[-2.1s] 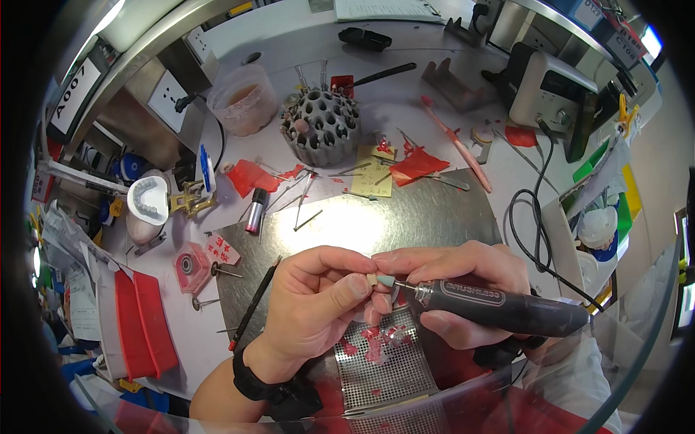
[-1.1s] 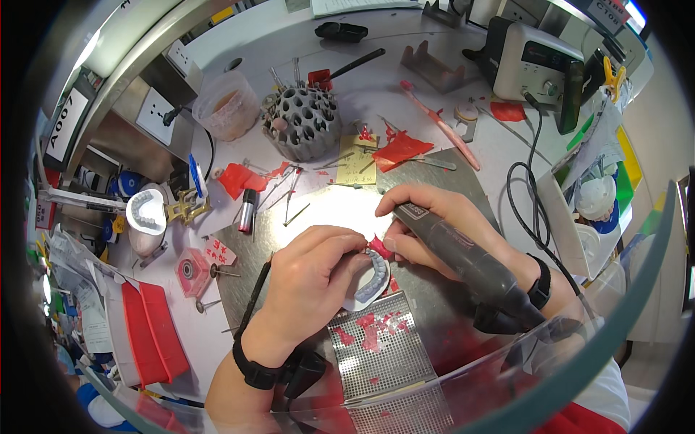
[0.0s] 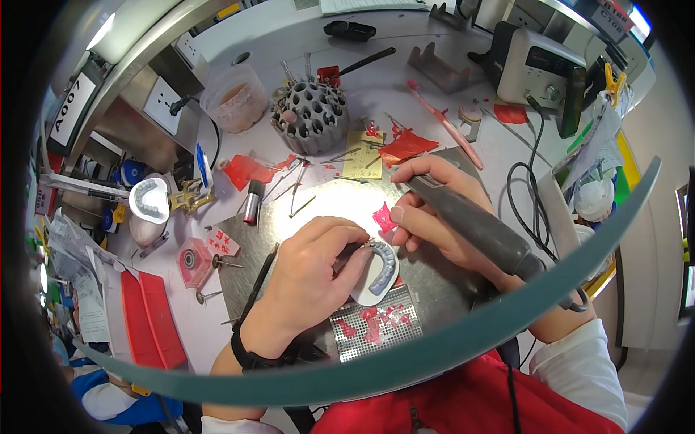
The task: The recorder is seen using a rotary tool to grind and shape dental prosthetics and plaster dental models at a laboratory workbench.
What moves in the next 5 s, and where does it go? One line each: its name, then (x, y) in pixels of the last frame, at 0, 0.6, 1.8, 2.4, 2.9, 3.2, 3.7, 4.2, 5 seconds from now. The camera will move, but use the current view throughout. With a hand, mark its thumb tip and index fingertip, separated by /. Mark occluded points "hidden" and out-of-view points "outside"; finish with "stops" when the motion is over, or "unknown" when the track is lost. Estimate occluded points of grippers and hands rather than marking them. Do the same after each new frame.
dark grey rotary handpiece: (474, 226) (458, 242) (457, 242) (459, 240) (455, 240) (454, 241) (448, 259) (439, 261) (494, 216)
grey dental arch model on white plaster base: (374, 271) (374, 271) (374, 271) (374, 271) (374, 271) (374, 271) (373, 282) (374, 265) (347, 238)
small piece of red articulating paper: (383, 218) (378, 230) (378, 230) (379, 231) (376, 241) (374, 242) hidden hidden (373, 236)
left hand: (362, 255)/(362, 240) (365, 252)/(362, 241) (367, 252)/(365, 240) (358, 250)/(359, 236) (367, 253)/(368, 239) (362, 251)/(367, 239) (365, 251)/(367, 239) (357, 253)/(364, 238) (347, 245)/(358, 232)
right hand: (403, 212)/(397, 187) (389, 227)/(390, 200) (388, 225)/(390, 199) (390, 226)/(389, 198) (385, 230)/(384, 200) (385, 230)/(383, 200) (389, 261)/(386, 212) (385, 271)/(383, 224) (421, 225)/(413, 174)

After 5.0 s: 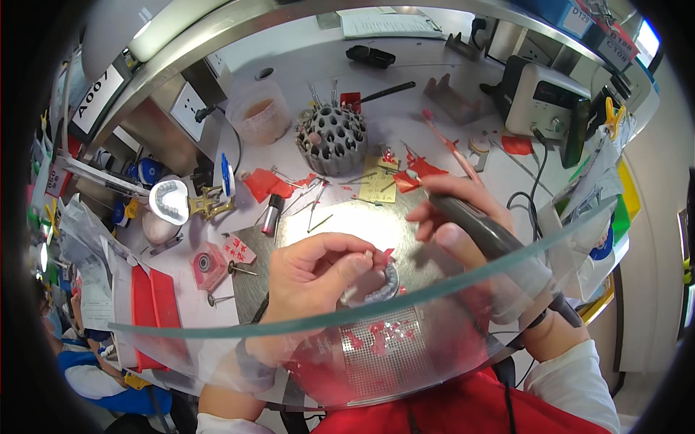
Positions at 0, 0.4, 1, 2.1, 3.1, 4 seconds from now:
dark grey rotary handpiece: (494, 240) (488, 297) (486, 298) (510, 247) (466, 265) (465, 272)
grey dental arch model on white plaster base: (375, 284) (375, 284) (375, 284) (375, 284) (379, 269) (385, 275)
left hand: (359, 261)/(370, 250) (356, 279)/(372, 266) (363, 282)/(377, 268) (354, 252)/(358, 242) (360, 256)/(361, 241) (355, 245)/(373, 234)
right hand: (428, 245)/(423, 200) (427, 322)/(408, 272) (423, 316)/(411, 277) (447, 244)/(429, 209) (403, 289)/(399, 223) (414, 319)/(405, 226)

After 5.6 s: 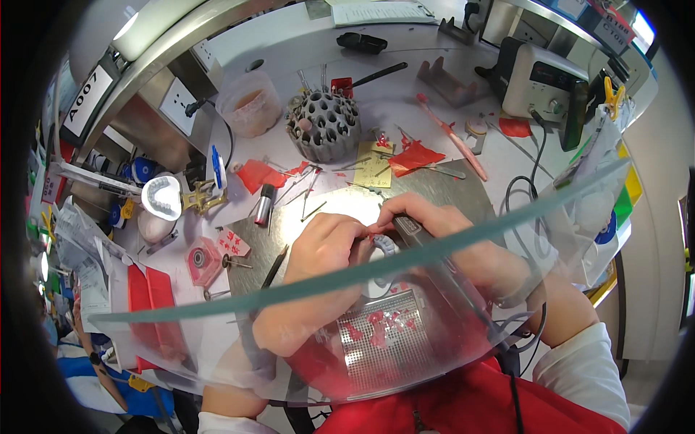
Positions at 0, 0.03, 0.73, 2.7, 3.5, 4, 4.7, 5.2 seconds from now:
dark grey rotary handpiece: (445, 271) (445, 272) (443, 270) (497, 290) (511, 266) (504, 236) (502, 246) (492, 262)
small tooth-coloured dental crown: hidden hidden hidden hidden (370, 251) (373, 244) (377, 233) hidden
grey dental arch model on white plaster base: (380, 263) (380, 263) (377, 266) (382, 263) (382, 263) (382, 263) (392, 254) (393, 271)
right hand: (390, 276)/(388, 225) (390, 277)/(388, 226) (388, 275)/(388, 223) (424, 305)/(417, 267) (442, 274)/(428, 239) (432, 231)/(421, 201) (423, 297)/(424, 198) (423, 310)/(415, 212)

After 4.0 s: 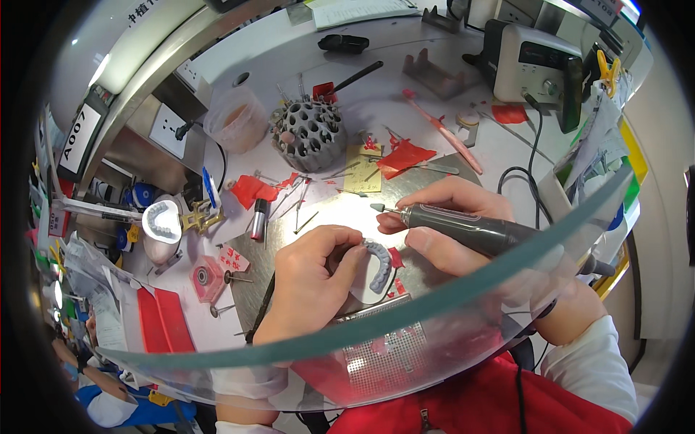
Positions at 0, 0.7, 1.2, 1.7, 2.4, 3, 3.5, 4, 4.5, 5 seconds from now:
dark grey rotary handpiece: (494, 237) (490, 250) (480, 267) (509, 203) (472, 264) (467, 258) (473, 266) (484, 259) (481, 257) (478, 257)
small tooth-coloured dental crown: (358, 255) (360, 245) hidden hidden hidden hidden (324, 239) (300, 242) (306, 245) (304, 248)
grey dental arch model on white plaster base: (371, 271) (379, 263) (380, 281) (379, 241) (386, 263) (384, 262) (378, 269) (386, 267) stops
left hand: (361, 254)/(356, 240) (326, 226)/(355, 223) (344, 248)/(366, 220) (362, 279)/(349, 242) (359, 272)/(360, 257) (358, 265)/(358, 253) (317, 246)/(324, 230) (284, 248)/(292, 234) (288, 251)/(298, 233) (283, 252)/(299, 234)
right hand: (415, 238)/(403, 207) (407, 309)/(404, 205) (410, 320)/(395, 221) (420, 202)/(412, 170) (392, 280)/(399, 217) (390, 277)/(395, 220) (394, 286)/(396, 223) (398, 279)/(400, 215) (397, 292)/(400, 212) (395, 284)/(403, 209)

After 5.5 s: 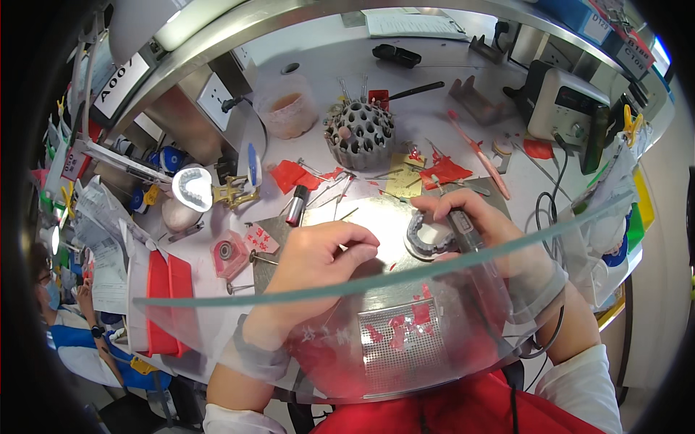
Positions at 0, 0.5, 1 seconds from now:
dark grey rotary handpiece: (480, 266) (441, 224) (444, 248)
left hand: (365, 255)/(370, 252) (449, 209)/(453, 196) (375, 148)/(419, 192)
right hand: (443, 262)/(434, 210) (458, 228)/(455, 171) (438, 311)/(431, 297)

